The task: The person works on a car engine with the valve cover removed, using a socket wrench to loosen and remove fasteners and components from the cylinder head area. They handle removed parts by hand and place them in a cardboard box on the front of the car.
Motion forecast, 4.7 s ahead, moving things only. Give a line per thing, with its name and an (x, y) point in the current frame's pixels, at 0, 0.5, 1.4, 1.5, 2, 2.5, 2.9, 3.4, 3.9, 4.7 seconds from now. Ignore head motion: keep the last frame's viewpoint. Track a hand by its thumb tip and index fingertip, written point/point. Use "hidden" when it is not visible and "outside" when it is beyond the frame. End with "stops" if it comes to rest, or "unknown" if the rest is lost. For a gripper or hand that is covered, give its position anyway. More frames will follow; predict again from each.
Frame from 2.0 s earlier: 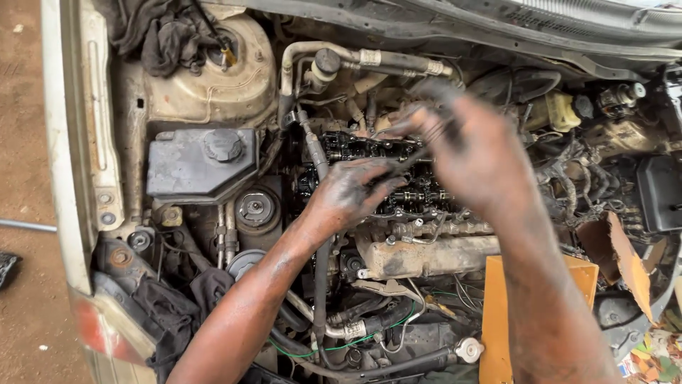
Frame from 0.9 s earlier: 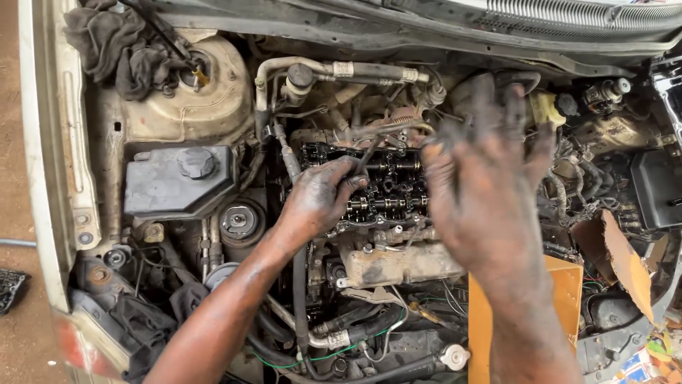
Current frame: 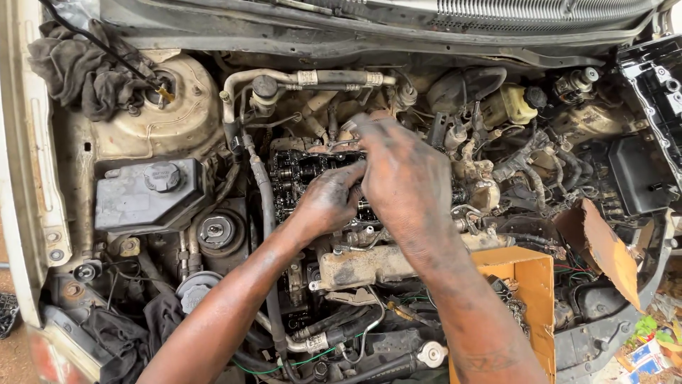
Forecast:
metal T-handle socket wrench: (363, 144) (376, 153) (395, 154) (395, 161) (392, 145) (380, 138) (386, 125) (377, 127) (377, 135) (387, 139)
left hand: (355, 192)/(372, 163) (384, 188)/(388, 181) (386, 183)/(397, 150) (384, 176)/(391, 145) (373, 168)/(383, 137) (370, 175)/(378, 150) (372, 169)/(384, 136) (371, 156)/(371, 134) (377, 167)/(381, 159) (374, 160)/(377, 155)
right hand: (378, 150)/(368, 121) (378, 153)/(379, 145) (402, 135)/(405, 137) (392, 165)/(391, 172) (418, 150)/(424, 126) (386, 152)/(383, 125) (386, 133)/(385, 122) (380, 152)/(374, 151) (378, 147)/(373, 124) (402, 161)/(378, 159)

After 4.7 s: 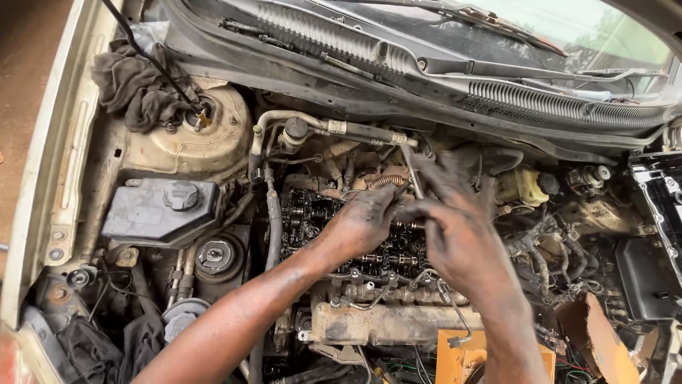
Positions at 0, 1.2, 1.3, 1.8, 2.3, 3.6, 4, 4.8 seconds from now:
metal T-handle socket wrench: (413, 192) (400, 186) (408, 189) (416, 176) (434, 184) (458, 211) (458, 220) (462, 203)
left hand: (397, 210)/(400, 205) (399, 210)/(407, 190) (388, 204)/(397, 188) (384, 206)/(401, 193) (417, 210)/(422, 207) (431, 234)/(452, 215) (445, 239)/(449, 230) (439, 222)/(454, 215)
right hand: (426, 216)/(403, 210) (408, 184)/(404, 179) (414, 197)/(410, 200) (426, 180)/(421, 198) (440, 193)/(452, 198) (472, 239)/(460, 217) (485, 203)/(474, 206) (465, 213)/(463, 188)

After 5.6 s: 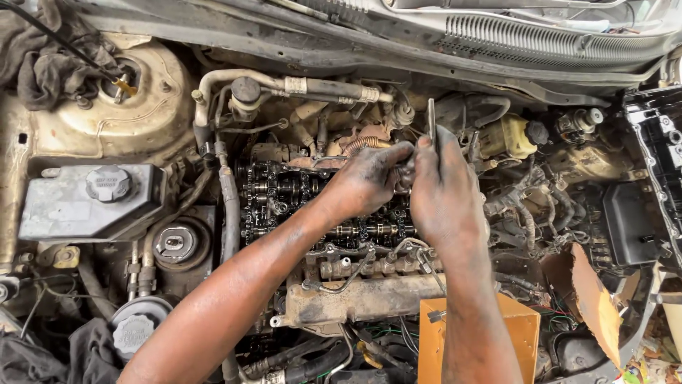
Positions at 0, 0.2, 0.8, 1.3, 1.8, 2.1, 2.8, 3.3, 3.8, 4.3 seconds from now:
metal T-handle socket wrench: (419, 151) (420, 147) (400, 159) (428, 159) (449, 173) (444, 163) (452, 186) (478, 187) (477, 192) (486, 195)
left hand: (401, 177)/(413, 164) (408, 179)/(419, 141) (407, 190)/(415, 163) (418, 188)/(428, 173) (425, 201)/(430, 199) (422, 193)/(425, 192) (431, 200)/(448, 187) (460, 226)/(472, 190) (468, 215)/(469, 205) (465, 216)/(480, 207)
right hand: (429, 140)/(431, 133) (436, 121)/(429, 141) (395, 154)/(414, 142) (442, 160)/(434, 150) (477, 172)/(457, 173) (467, 163)/(456, 163) (493, 171)/(481, 164) (484, 192)/(486, 168) (497, 199)/(479, 178) (535, 189)/(534, 187)

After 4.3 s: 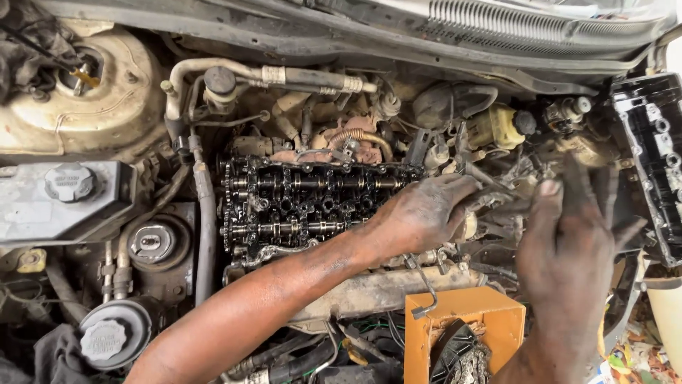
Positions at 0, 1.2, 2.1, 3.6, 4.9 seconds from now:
metal T-handle socket wrench: (485, 190) (492, 186) (478, 171) (476, 171) (485, 183)
left hand: (462, 211)/(478, 202) (460, 210)/(472, 211) (438, 194)/(466, 166) (450, 191)/(460, 187) (457, 206)/(481, 188)
right hand: (538, 185)/(536, 183) (532, 188)/(531, 170) (479, 184)/(490, 155) (517, 181)/(484, 179) (506, 190)/(504, 174)

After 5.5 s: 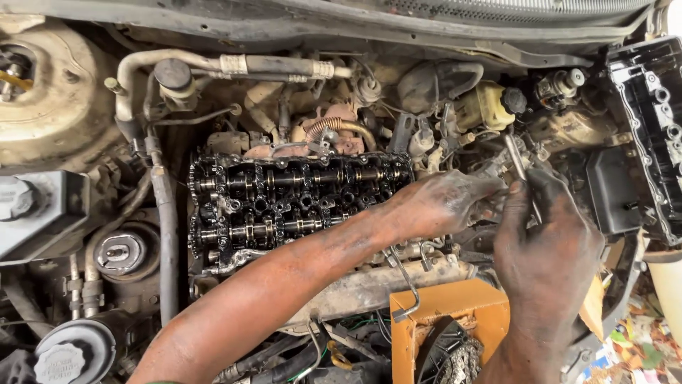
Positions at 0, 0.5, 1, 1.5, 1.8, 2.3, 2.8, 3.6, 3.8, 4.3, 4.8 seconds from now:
metal T-handle socket wrench: (509, 183) (505, 169) (527, 212) (518, 197) (533, 206) (544, 195) (537, 208) (515, 160) (509, 162) (496, 162) (511, 152)
left hand: (475, 213)/(504, 191) (483, 195)/(498, 181) (488, 218)/(511, 212) (500, 211)/(523, 201) (492, 215)/(511, 205) (499, 208)/(511, 204) (501, 224)/(509, 212) (475, 179)/(500, 164) (470, 187)/(494, 171) (479, 184)/(484, 179) (467, 192)/(480, 183)
right hand: (516, 182)/(524, 172) (511, 198)/(500, 208) (545, 207)/(537, 176) (544, 187)/(531, 179) (594, 196)/(586, 178) (570, 202)/(565, 202) (596, 189)/(569, 198) (562, 183)/(567, 172) (536, 172)/(544, 151) (513, 153)/(510, 143) (537, 135)/(515, 126)

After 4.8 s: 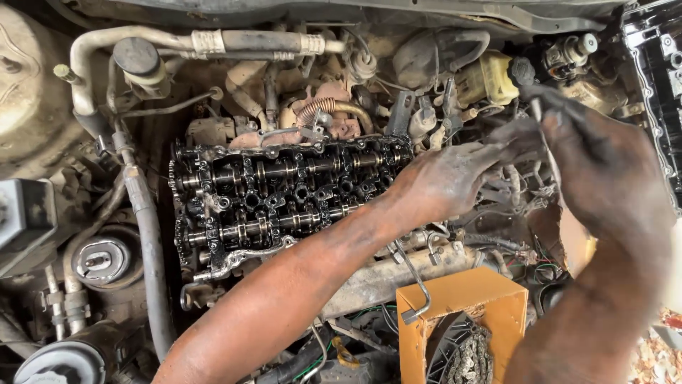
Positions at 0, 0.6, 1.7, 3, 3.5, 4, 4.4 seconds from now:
metal T-handle socket wrench: (530, 130) (514, 139) (506, 127) (486, 125) (341, 148) (378, 216) (365, 229)
left hand: (478, 175)/(493, 164) (485, 167)/(500, 159) (461, 173)/(482, 155) (450, 164)/(471, 148) (371, 115)/(369, 108) (274, 211)/(267, 204) (210, 219)/(219, 222)
right hand: (565, 110)/(538, 100) (573, 126)/(577, 95) (563, 162)/(555, 158) (434, 201)/(439, 195) (471, 158)/(467, 163) (382, 278)/(387, 262) (370, 290)/(389, 267)

